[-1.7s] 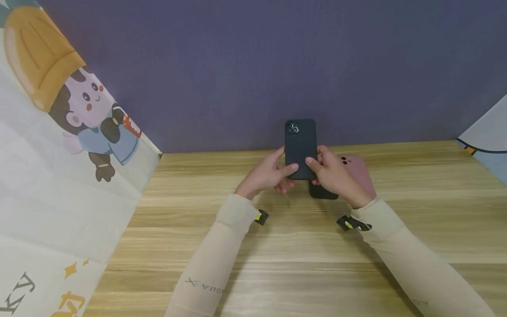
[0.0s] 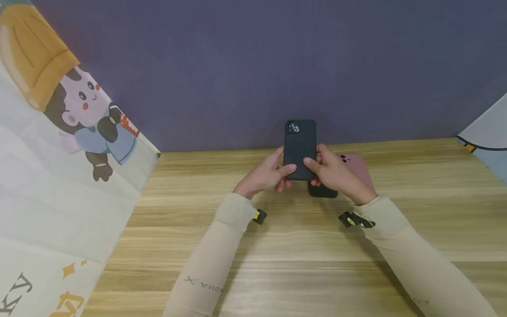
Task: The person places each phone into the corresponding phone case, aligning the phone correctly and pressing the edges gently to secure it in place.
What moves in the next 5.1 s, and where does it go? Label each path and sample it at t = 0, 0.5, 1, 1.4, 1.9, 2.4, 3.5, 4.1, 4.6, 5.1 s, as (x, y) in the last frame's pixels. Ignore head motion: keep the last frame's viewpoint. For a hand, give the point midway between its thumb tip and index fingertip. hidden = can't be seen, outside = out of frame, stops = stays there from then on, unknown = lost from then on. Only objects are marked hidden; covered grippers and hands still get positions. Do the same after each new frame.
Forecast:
phone in a black case: (300, 150) (301, 148) (302, 151) (302, 159) (296, 166) (294, 170) (295, 172) (293, 172) (294, 170) (297, 162)
left hand: (299, 154) (299, 151) (300, 161) (298, 162) (286, 148) (284, 148) (283, 149) (282, 149) (283, 148) (286, 146)
right hand: (310, 157) (310, 156) (310, 156) (310, 156) (302, 163) (298, 167) (299, 168) (298, 168) (300, 164) (304, 156)

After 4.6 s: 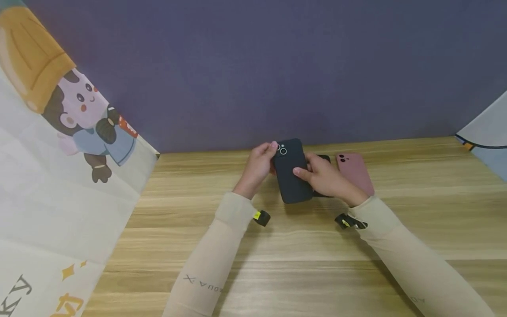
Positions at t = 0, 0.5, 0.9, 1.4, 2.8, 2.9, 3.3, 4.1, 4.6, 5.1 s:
phone in a black case: (292, 170) (295, 162) (297, 157) (302, 155) (300, 156) (300, 158) (299, 160) (304, 163) (301, 159) (296, 155)
left hand: (281, 148) (284, 146) (292, 151) (303, 169) (294, 159) (294, 161) (294, 162) (298, 164) (295, 159) (291, 157)
right hand: (299, 164) (303, 156) (306, 151) (311, 150) (309, 151) (309, 152) (307, 154) (321, 149) (313, 151) (306, 156)

